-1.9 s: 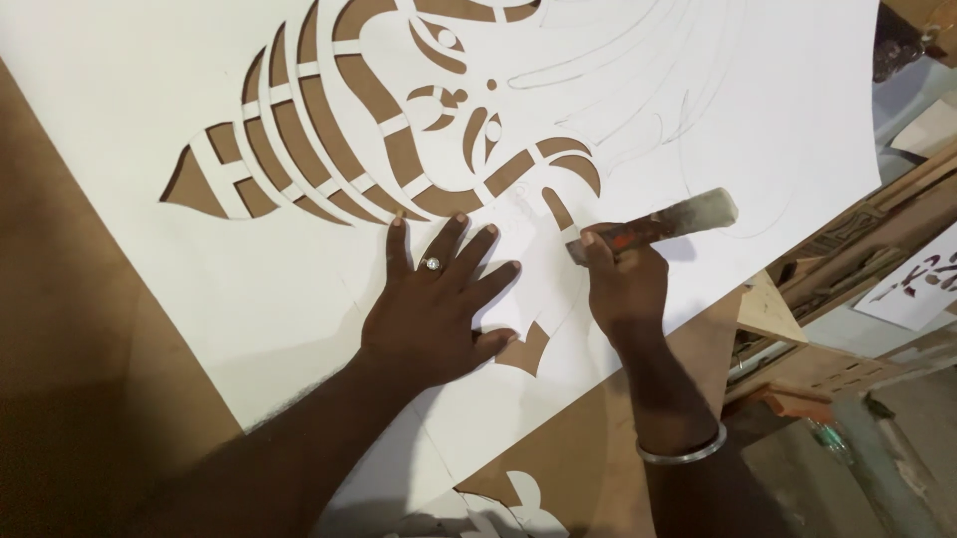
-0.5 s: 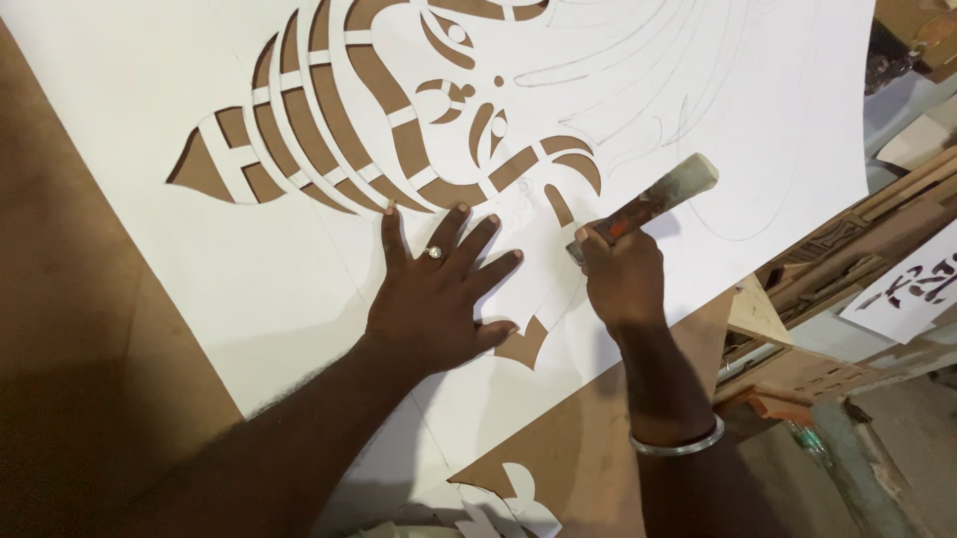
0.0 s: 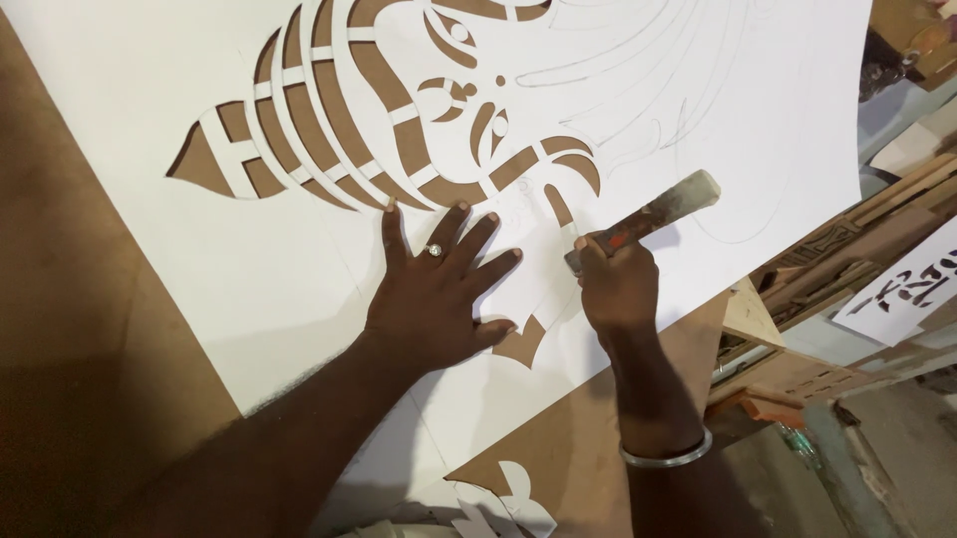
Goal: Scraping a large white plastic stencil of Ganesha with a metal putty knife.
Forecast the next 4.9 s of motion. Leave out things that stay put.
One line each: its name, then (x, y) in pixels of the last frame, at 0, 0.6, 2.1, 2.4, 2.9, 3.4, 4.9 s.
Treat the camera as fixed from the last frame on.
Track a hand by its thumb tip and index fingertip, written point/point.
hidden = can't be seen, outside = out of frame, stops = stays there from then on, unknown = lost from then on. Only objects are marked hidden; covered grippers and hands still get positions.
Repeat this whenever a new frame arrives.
metal cutting knife: (643, 223) (640, 238) (625, 276) (621, 283) (619, 282) (672, 218) (659, 212)
right hand: (581, 243)/(577, 265) (579, 252)/(572, 277) (564, 281)/(555, 292) (560, 288)/(549, 302) (562, 291)/(552, 309) (609, 225)/(601, 235) (599, 235)/(593, 245)

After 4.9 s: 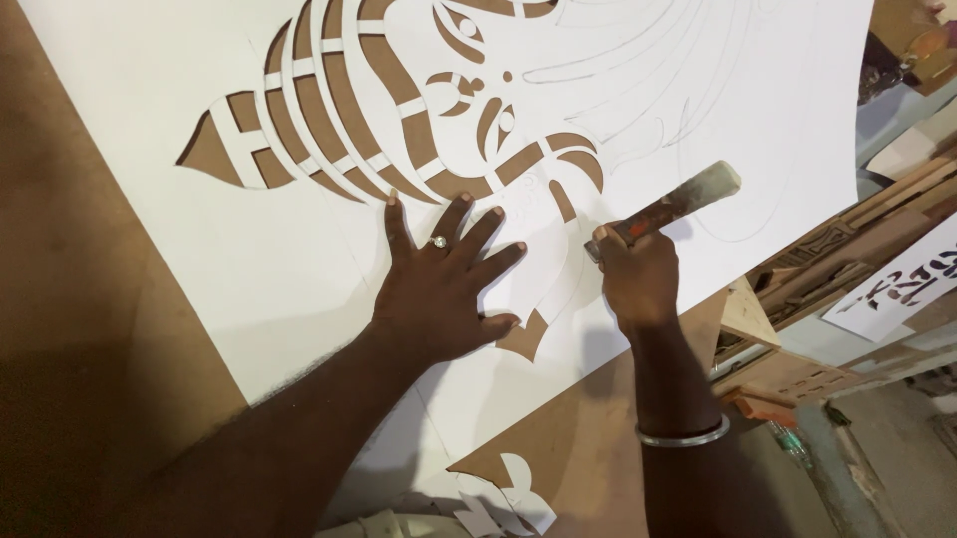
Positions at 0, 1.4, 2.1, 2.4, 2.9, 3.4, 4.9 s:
metal cutting knife: (662, 212) (660, 255) (656, 278) (651, 287) (645, 295) (638, 302) (672, 296)
right hand: (601, 234)/(596, 245) (597, 268)/(591, 298) (593, 281)/(582, 300) (589, 291)/(576, 314) (584, 297)/(570, 320) (574, 318)/(576, 319) (644, 274)/(594, 275)

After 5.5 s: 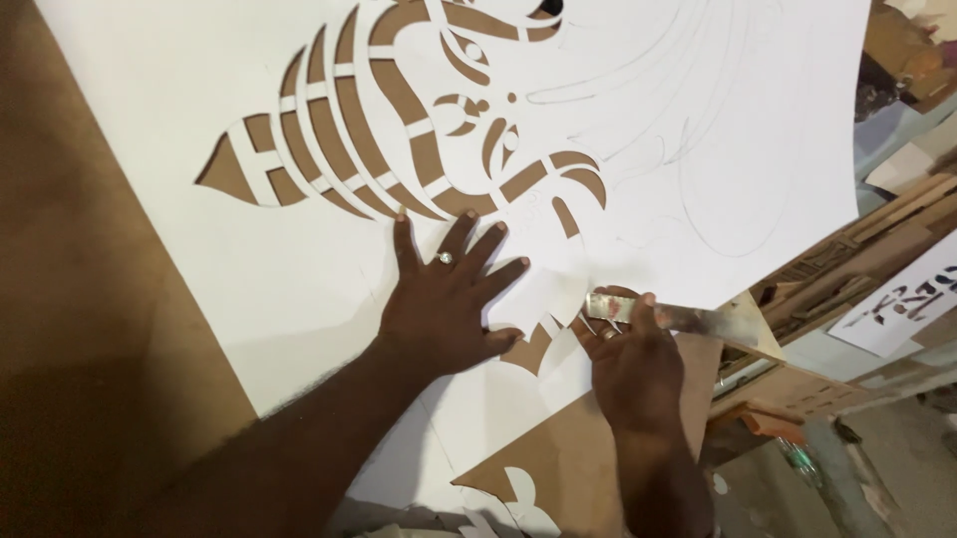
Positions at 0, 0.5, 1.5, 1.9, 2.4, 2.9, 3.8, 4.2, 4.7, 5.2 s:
metal cutting knife: (673, 317) (654, 244) (678, 262) (672, 233) (667, 221) (662, 211) (813, 320) (844, 342) (773, 369) (679, 377)
large white Ganesha stencil sheet: (525, 100) (525, 100) (525, 100) (525, 100) (525, 100) (525, 100) (554, 94) (549, 93) (533, 114) (542, 117)
left hand: (513, 336)/(521, 256) (515, 334)/(522, 259) (515, 334)/(521, 258) (515, 331)/(520, 256) (515, 332)/(522, 257) (515, 329)/(523, 254) (517, 321)/(504, 238) (504, 315)/(496, 232) (516, 291)/(498, 215) (539, 276)/(529, 201)
right hand: (653, 294)/(606, 285) (603, 258)/(583, 272) (616, 258)/(599, 259) (617, 232)/(607, 241) (612, 225)/(603, 242) (608, 229)/(602, 250) (799, 299)/(782, 295) (818, 314)/(790, 298) (729, 345)/(713, 337) (652, 407)/(637, 404)

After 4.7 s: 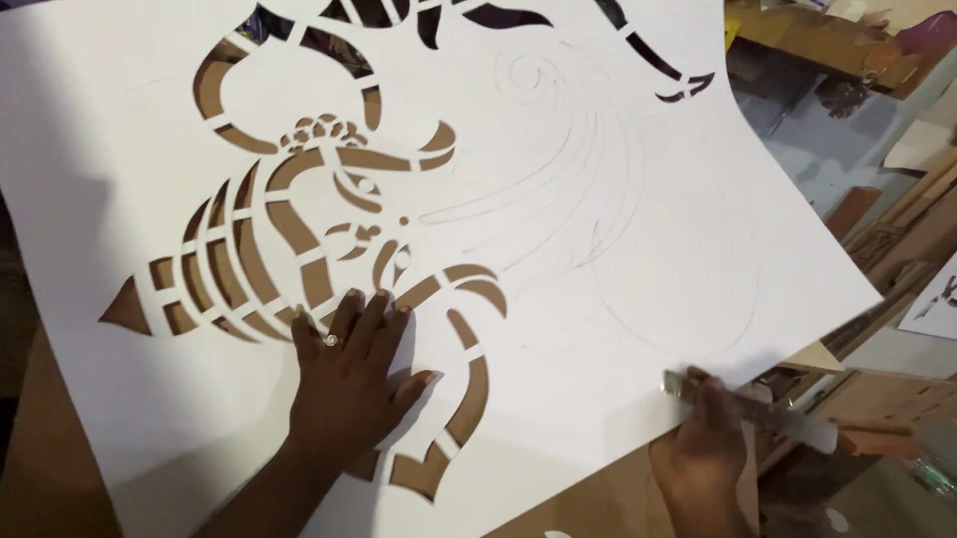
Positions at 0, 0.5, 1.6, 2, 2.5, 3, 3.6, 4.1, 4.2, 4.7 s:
metal cutting knife: (751, 409) (687, 433) (690, 394) (606, 318) (598, 320) (595, 314) (587, 303) (576, 305) (577, 306) (609, 307)
large white Ganesha stencil sheet: (419, 220) (427, 221) (398, 223) stops
left hand: (428, 377)/(396, 312) (445, 360)/(418, 295) (483, 385)/(460, 309) (480, 390)/(461, 313) stops
right hand: (695, 390)/(684, 384) (661, 472)/(651, 471) (657, 378)/(639, 374) (562, 320)/(554, 328) (553, 325)/(549, 343) (551, 323)/(546, 338) (549, 320)/(553, 326) (545, 331)/(549, 347) (545, 332)/(549, 347) (560, 318)/(557, 331)

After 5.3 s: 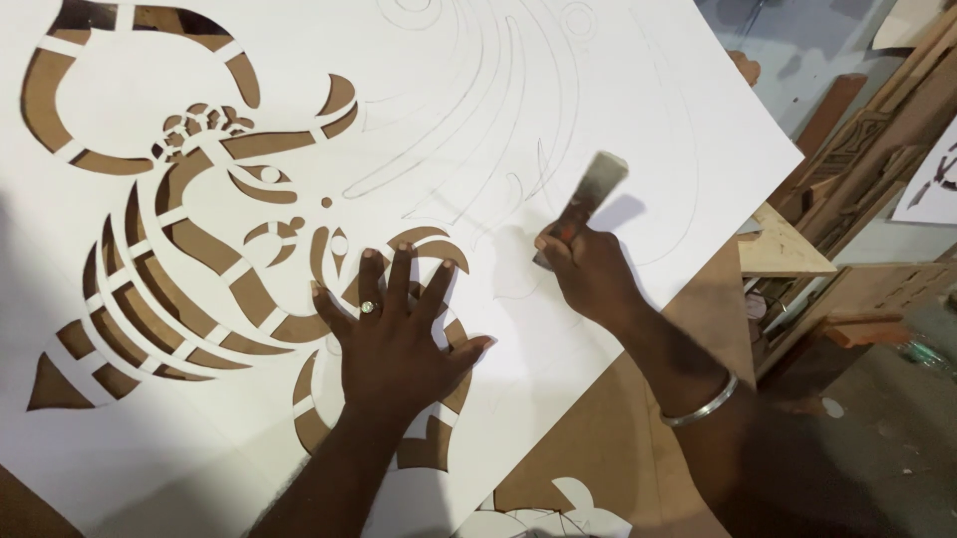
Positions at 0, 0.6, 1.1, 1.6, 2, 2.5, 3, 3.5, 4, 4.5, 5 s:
metal cutting knife: (580, 209) (569, 216) (619, 240) (631, 268) (611, 352) (628, 328) (657, 323) (681, 318) (670, 316) (640, 327) (666, 312)
right hand: (541, 239)/(547, 248) (541, 254)/(551, 270) (563, 257)/(557, 266) (570, 286)/(564, 287) (553, 363)/(546, 363) (570, 338)/(563, 339) (597, 322)/(590, 321) (632, 310)/(617, 308) (611, 316)/(599, 317) (581, 337)/(572, 341) (610, 314)/(597, 316)

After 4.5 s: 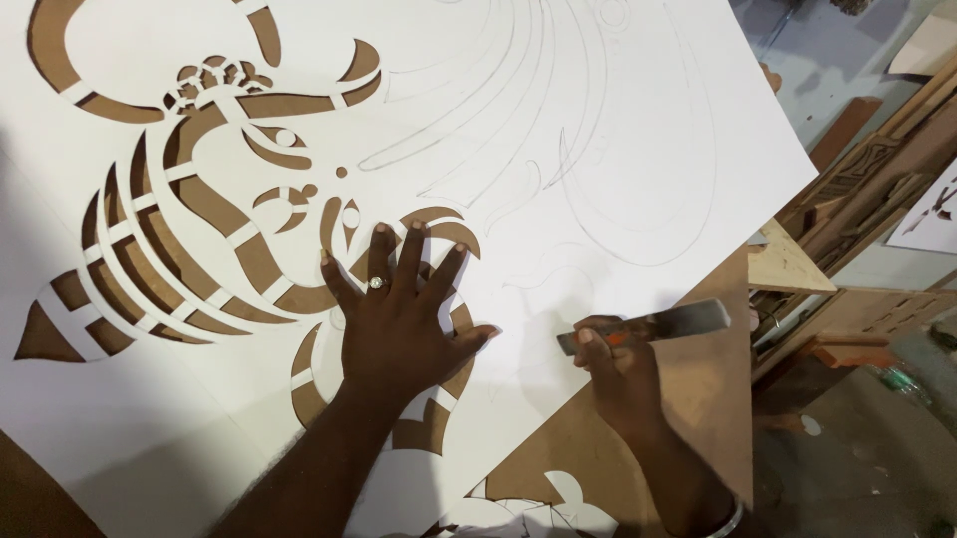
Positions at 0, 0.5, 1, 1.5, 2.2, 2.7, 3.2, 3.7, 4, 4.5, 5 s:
metal cutting knife: (644, 327) (672, 314) (689, 312) (707, 308) (636, 326) (632, 327) (617, 314) (611, 313) (611, 316) (633, 317) (635, 317)
right hand: (585, 333)/(574, 336) (616, 312)/(601, 313) (634, 304)/(621, 306) (662, 297)/(644, 299) (576, 333)/(569, 334) (571, 331)/(565, 335) (566, 326)/(562, 334) (565, 336)/(567, 348) (564, 339)/(564, 346) (575, 324)/(567, 331) (574, 324)/(568, 331)

